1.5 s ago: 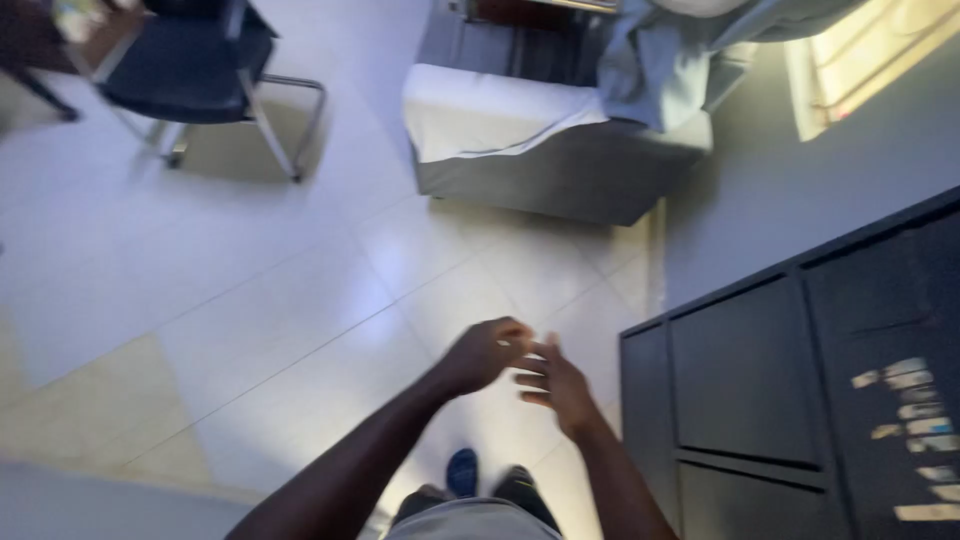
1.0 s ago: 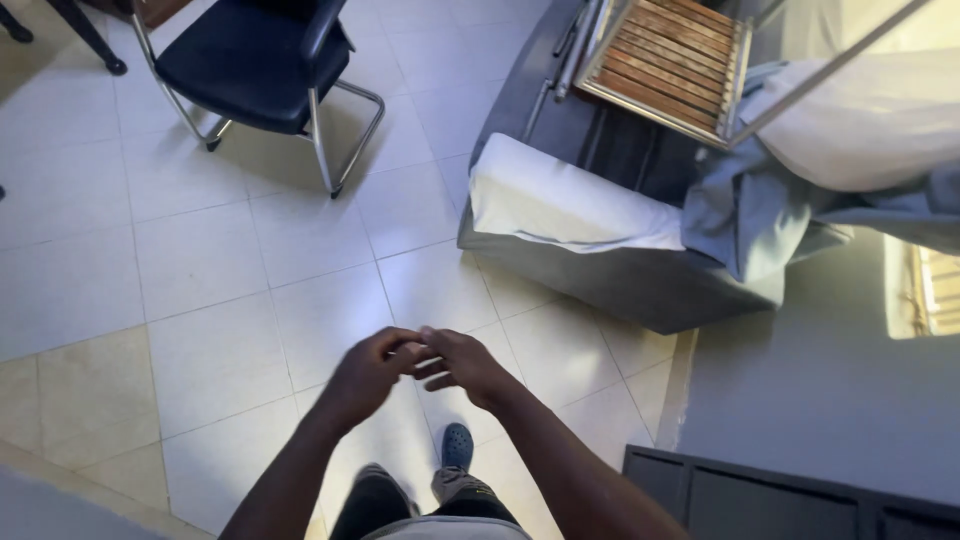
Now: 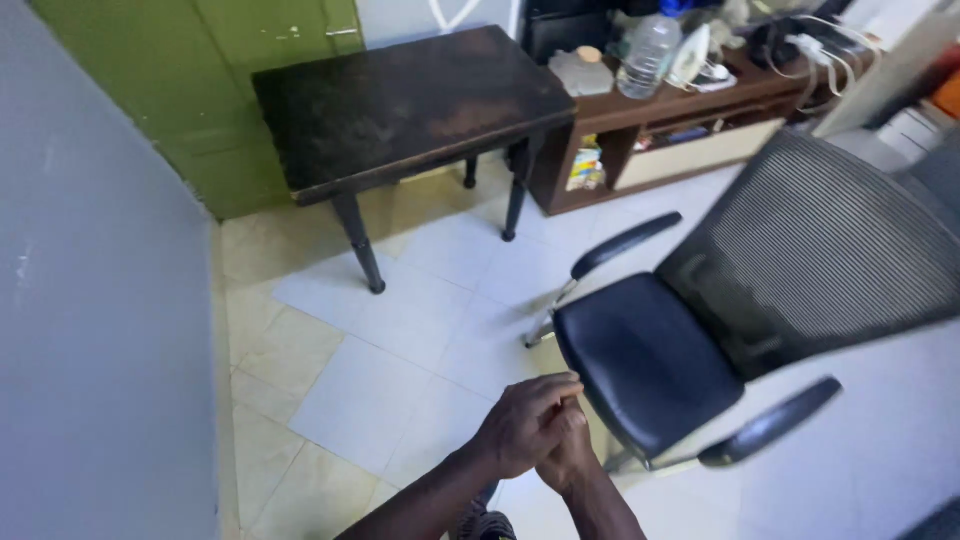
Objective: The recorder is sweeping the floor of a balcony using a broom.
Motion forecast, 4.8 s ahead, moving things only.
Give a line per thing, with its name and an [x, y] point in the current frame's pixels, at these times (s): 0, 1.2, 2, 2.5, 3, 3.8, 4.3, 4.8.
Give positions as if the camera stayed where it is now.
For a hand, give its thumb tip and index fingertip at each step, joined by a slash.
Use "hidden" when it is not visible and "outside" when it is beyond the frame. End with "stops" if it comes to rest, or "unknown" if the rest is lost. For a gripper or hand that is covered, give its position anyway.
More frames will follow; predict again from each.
left hand: [578, 415]/[577, 382] [679, 63]/[682, 71] [826, 34]/[823, 40] [879, 9]/[877, 15] [856, 6]/[849, 13] outside [854, 3]/[849, 9] [779, 9]/[772, 12]
right hand: [559, 390]/[522, 387] [697, 55]/[664, 62] [849, 45]/[841, 64] [883, 40]/[876, 49] [868, 35]/[863, 40] [892, 39]/[881, 47] [814, 36]/[796, 43] outside

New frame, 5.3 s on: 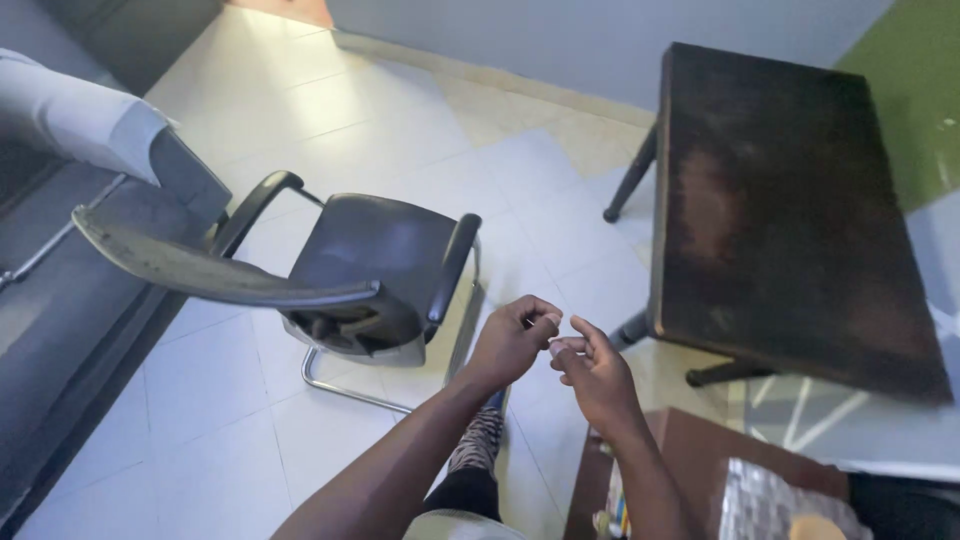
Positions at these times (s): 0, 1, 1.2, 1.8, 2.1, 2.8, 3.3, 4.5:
turquoise broom with wooden handle: hidden hidden outside outside outside outside outside [289, 37]
left hand: [554, 318]/[554, 321] outside/[530, 2] outside outside outside outside outside outside
right hand: [559, 343]/[572, 316] [614, 47]/[621, 59] [551, 3]/[558, 14] outside outside outside outside outside

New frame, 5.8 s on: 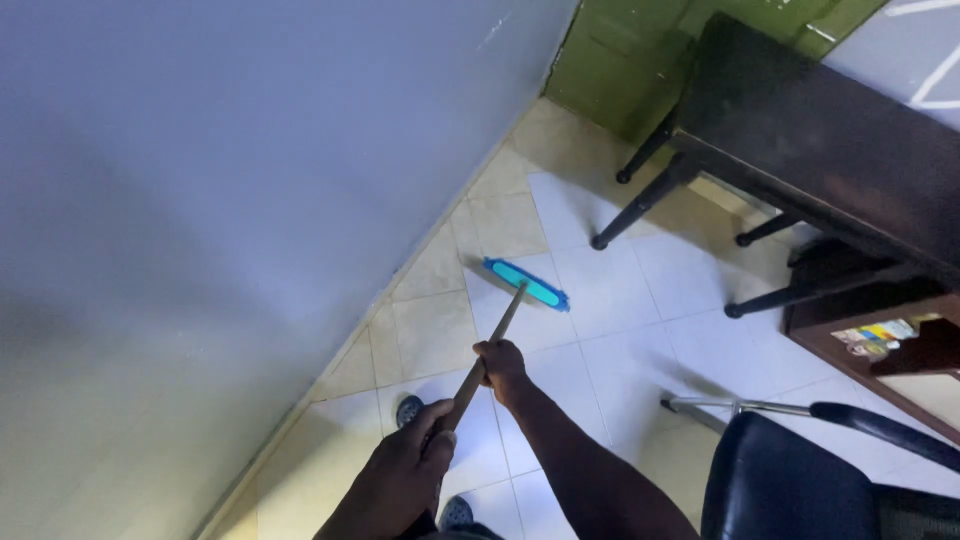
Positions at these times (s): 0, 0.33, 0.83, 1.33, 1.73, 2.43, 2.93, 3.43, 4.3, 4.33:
turquoise broom with wooden handle: [499, 328] [529, 244] [562, 169] [550, 136] [544, 121] [522, 173] [477, 269] [533, 174] [547, 215] [546, 217]
left hand: [454, 428]/[456, 397] [513, 301]/[500, 273] [581, 146]/[567, 143] [555, 80]/[549, 85] [544, 46]/[539, 53] [545, 50]/[536, 56] [497, 205]/[512, 225] [555, 120]/[553, 125] [571, 193]/[577, 204] [575, 191]/[582, 202]
right hand: [478, 334]/[482, 342] [516, 240]/[518, 241] [564, 143]/[565, 148] [553, 120]/[555, 123] [543, 78]/[548, 76] [521, 129]/[523, 136] [481, 216]/[489, 225] [523, 170]/[529, 177] [536, 217]/[546, 223] [539, 216]/[550, 221]

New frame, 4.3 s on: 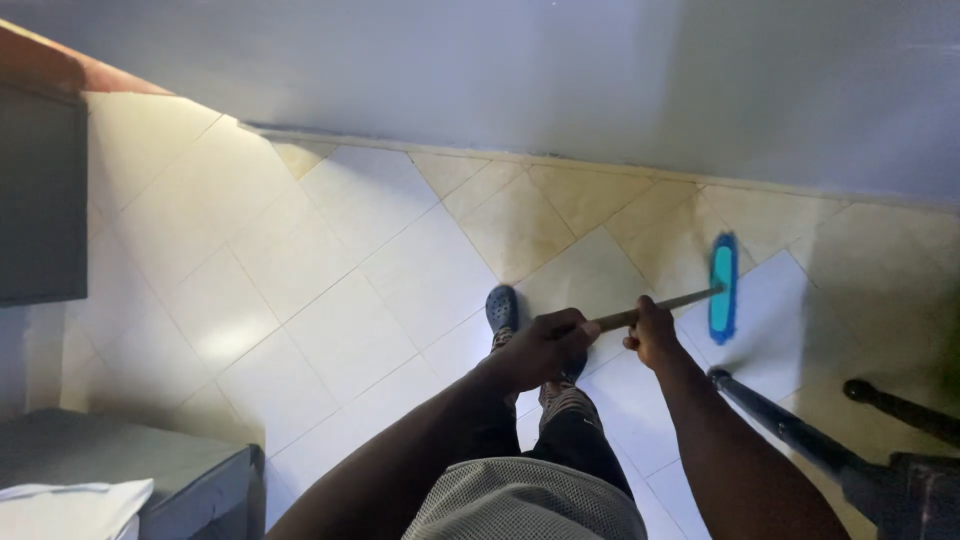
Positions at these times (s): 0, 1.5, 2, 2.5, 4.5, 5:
turquoise broom with wooden handle: [669, 305] [341, 314] [350, 333] [494, 357] [294, 341] [324, 356]
left hand: [583, 330]/[581, 344] [208, 428]/[211, 458] [209, 496]/[216, 512] [374, 402]/[375, 423] unknown
right hand: [634, 294]/[634, 310] [353, 316]/[363, 319] [369, 341]/[380, 344] [501, 338]/[500, 349] [299, 375]/[311, 391] [339, 356]/[354, 360]

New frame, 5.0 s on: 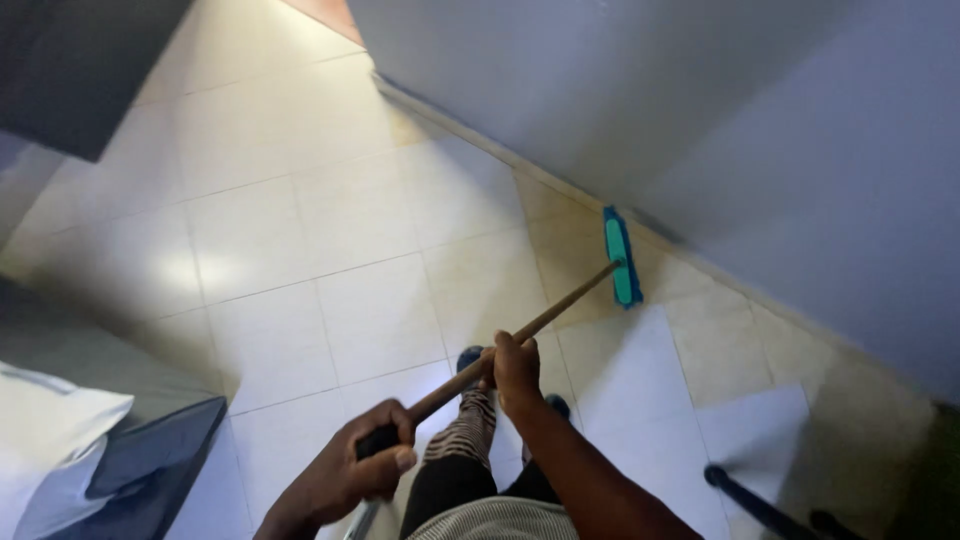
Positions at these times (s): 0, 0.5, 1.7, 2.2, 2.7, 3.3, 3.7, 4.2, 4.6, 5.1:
turquoise broom with wooden handle: [534, 326] [636, 346] [551, 324] outside [668, 522] outside outside [567, 492] [376, 264] [491, 264]
left hand: [412, 449]/[403, 449] [570, 356]/[571, 351] [502, 278]/[484, 317] [626, 503]/[604, 525] outside outside outside [496, 473]/[480, 505] [245, 220]/[232, 267] [384, 226]/[378, 260]
right hand: [500, 331]/[502, 340] [608, 341]/[591, 338] [483, 301]/[494, 310] [616, 493]/[626, 509] [591, 454]/[592, 453] outside [588, 473]/[591, 475] [515, 444]/[528, 450] [355, 255]/[366, 255] [461, 283]/[479, 281]

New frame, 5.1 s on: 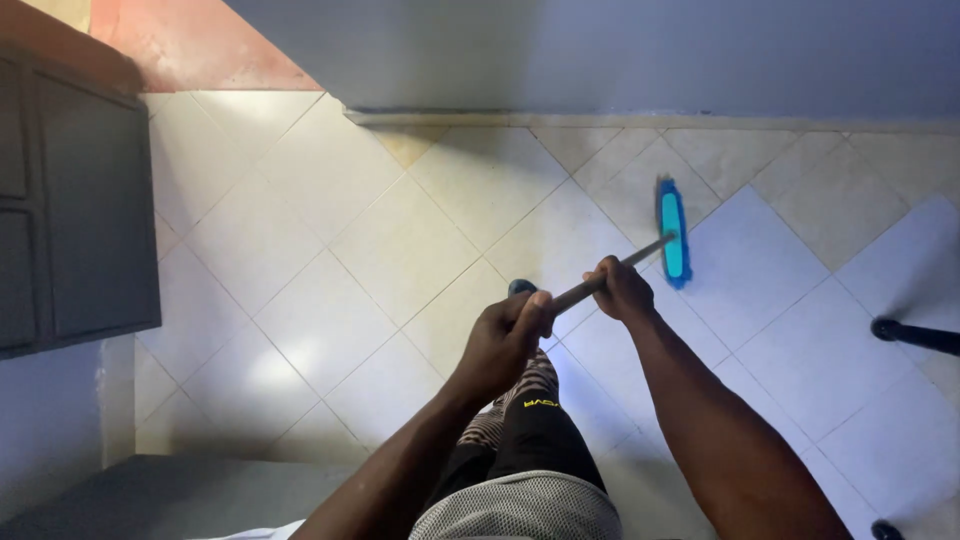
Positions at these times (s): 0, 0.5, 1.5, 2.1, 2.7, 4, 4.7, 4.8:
turquoise broom with wooden handle: [627, 262] [448, 153] [262, 171] [207, 179] [284, 204] [503, 362] [502, 373] [556, 423]
left hand: [538, 299]/[543, 333] [197, 101]/[221, 171] [2, 204]/[41, 240] outside [12, 163]/[18, 216] [365, 316]/[346, 349] [342, 278]/[316, 316] [434, 363]/[421, 390]
right hand: [578, 285]/[595, 274] [411, 202]/[419, 188] [292, 210]/[298, 201] [232, 215]/[241, 209] [288, 229]/[297, 218] [494, 342]/[490, 358] [472, 336]/[481, 344] [516, 381]/[537, 391]

